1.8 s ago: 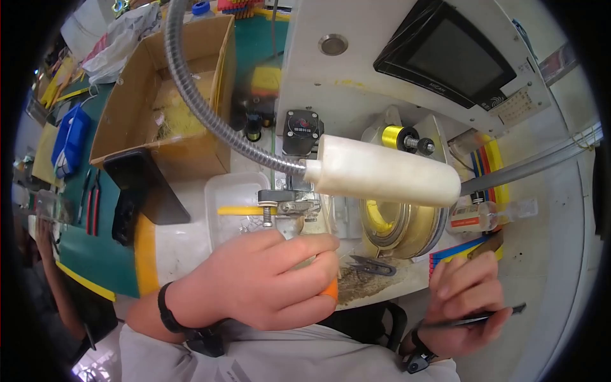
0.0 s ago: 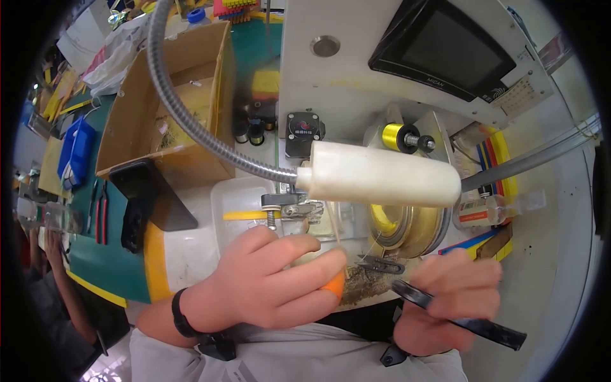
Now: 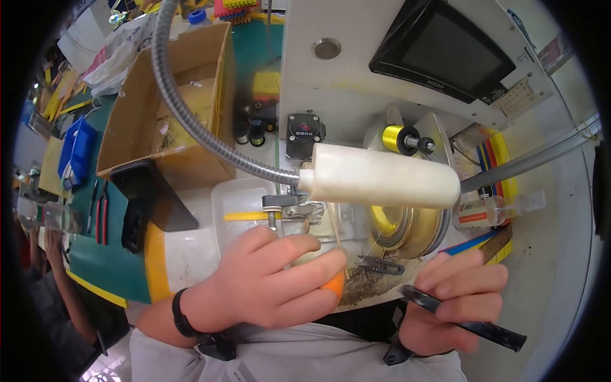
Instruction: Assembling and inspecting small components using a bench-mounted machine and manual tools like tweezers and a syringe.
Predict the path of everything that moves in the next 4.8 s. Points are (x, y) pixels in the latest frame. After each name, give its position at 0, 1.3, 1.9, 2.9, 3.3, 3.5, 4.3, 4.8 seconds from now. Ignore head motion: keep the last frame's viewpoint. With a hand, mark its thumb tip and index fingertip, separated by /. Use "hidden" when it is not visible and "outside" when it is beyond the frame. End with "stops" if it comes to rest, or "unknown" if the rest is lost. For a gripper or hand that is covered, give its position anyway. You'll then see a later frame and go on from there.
black tweezers: (463, 318) (386, 251) stops
left hand: (319, 287)/(324, 287) (341, 204)/(351, 185) (306, 232)/(326, 232) (316, 273)/(340, 277) (317, 274)/(336, 278) (321, 268)/(347, 254) (368, 198)/(372, 213) (305, 298)/(294, 297)
right hand: (423, 329)/(421, 295) (395, 193)/(389, 182) unknown

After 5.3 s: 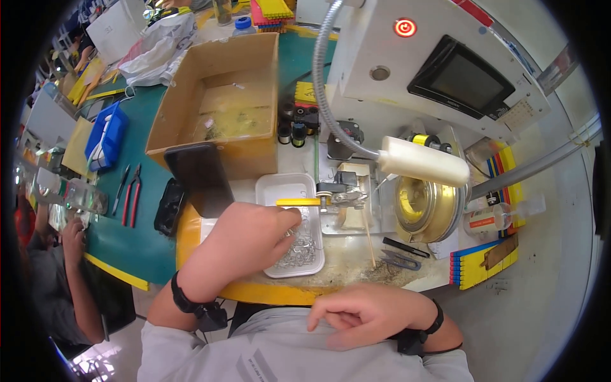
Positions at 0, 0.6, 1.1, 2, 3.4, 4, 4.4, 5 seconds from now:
small metal fishhook: hidden hidden hidden hidden (339, 255) (397, 284) (375, 191) (365, 189)
left hand: (291, 237)/(292, 227) (303, 313)/(289, 305) (320, 281)/(301, 270) (321, 247)/(307, 248) (335, 253)/(316, 256) (357, 201)/(354, 175) (339, 191)/(341, 170) (318, 219)/(346, 199)
right hand: (332, 346)/(317, 329) (343, 286)/(337, 272) (392, 314)/(398, 312) (340, 330)/(341, 325) (338, 262)/(341, 258) (391, 294)/(410, 284) (373, 202)/(376, 202) (362, 196)/(363, 196)

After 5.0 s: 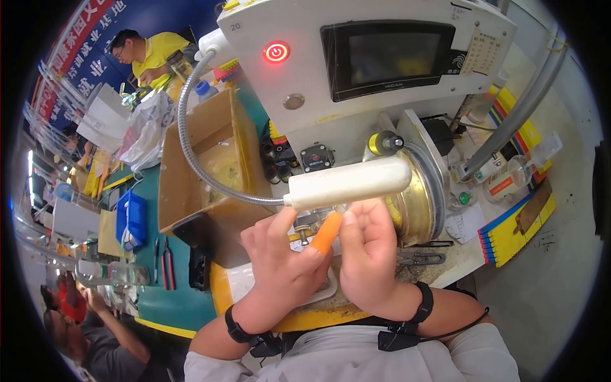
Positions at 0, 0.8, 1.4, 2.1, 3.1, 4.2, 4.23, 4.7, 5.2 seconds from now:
yellow clamp lever: (295, 237) hidden hidden hidden (298, 241) (307, 241) (308, 239) (302, 244) (302, 244)
left hand: (320, 246)/(331, 224) (315, 239)/(326, 218) (325, 238)/(330, 213) (309, 240)/(290, 213) (287, 244)/(296, 241) (303, 253)/(295, 253) (304, 253)/(296, 253) (277, 247)/(276, 248) (282, 244)/(278, 247)
right hand: (344, 216)/(346, 215) (344, 217)/(345, 216) (345, 217)/(345, 219) (439, 281)/(439, 277) (454, 199)/(459, 178) (436, 187)/(444, 177) (437, 187)/(444, 178) (441, 185)/(445, 178) (441, 185)/(444, 177)

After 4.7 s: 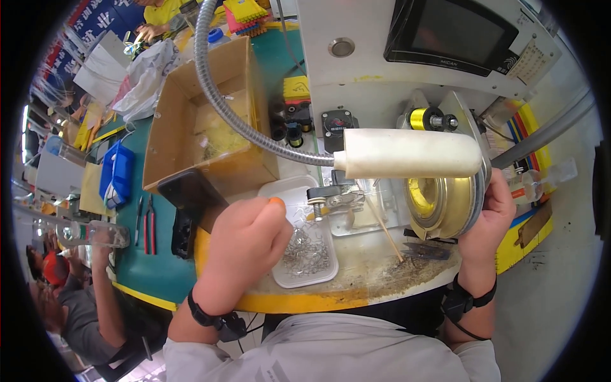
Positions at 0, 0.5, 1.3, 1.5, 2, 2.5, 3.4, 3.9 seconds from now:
left hand: (277, 219)/(276, 221) (282, 217)/(278, 220) (308, 228)/(294, 232) (290, 220)/(285, 217) (355, 208)/(359, 172) (351, 174)/(351, 166) (348, 226)/(366, 203) (363, 179)/(362, 157)
right hand: (462, 180)/(467, 174) (463, 180)/(467, 173) (463, 180)/(467, 175) (467, 189)/(472, 177) (417, 314)/(416, 317) (344, 291)/(341, 289) (376, 209)/(371, 214) (364, 176)/(359, 161)

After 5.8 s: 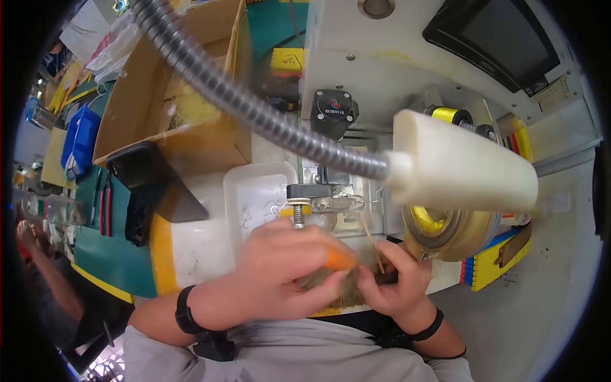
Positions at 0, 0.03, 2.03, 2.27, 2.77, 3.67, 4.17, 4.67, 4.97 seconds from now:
left hand: (334, 270)/(340, 267) (335, 271)/(338, 267) (362, 170)/(343, 155) (379, 183)/(360, 165) (360, 255)/(368, 233) (325, 286)/(346, 273) (335, 298)/(360, 285) (347, 291)/(346, 283) (345, 277)/(344, 270)
right hand: (363, 268)/(379, 247) (363, 268)/(379, 246) (369, 230)/(371, 233) (370, 230)/(373, 239) (363, 225)/(357, 213) (366, 220)/(348, 212) (377, 221)/(348, 238) (401, 368)/(407, 350) (395, 246)/(411, 223)

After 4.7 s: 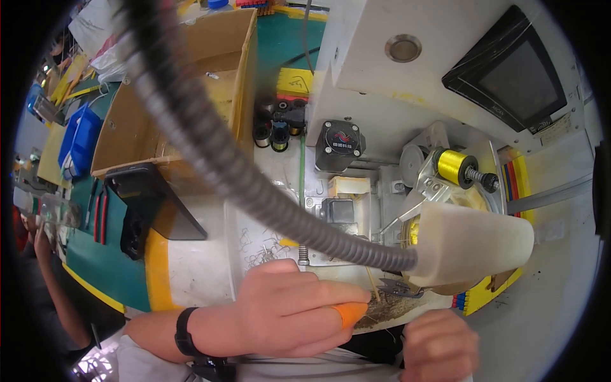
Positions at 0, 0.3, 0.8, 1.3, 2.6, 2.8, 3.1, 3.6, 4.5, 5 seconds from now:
thin wooden stick: (372, 282) (372, 282) (372, 282) (372, 282) (372, 282) (372, 282) (372, 282) (372, 282) (424, 314) (420, 308)
left hand: (345, 317)/(345, 311) (343, 304)/(343, 299) (341, 293)/(333, 294) (337, 289)/(328, 293) (344, 301)/(344, 298) (343, 301)/(343, 297) (337, 291)/(343, 289) (328, 288)/(324, 291) (326, 280)/(325, 284) (319, 283)/(329, 282)
right hand: outside/(403, 372) (394, 279)/(411, 260) (384, 298)/(397, 295) (374, 327)/(392, 324) (393, 259)/(399, 234) (393, 259)/(397, 234) (393, 259)/(398, 231) (362, 330)/(373, 324) (438, 371)/(437, 351) (443, 364)/(437, 348)

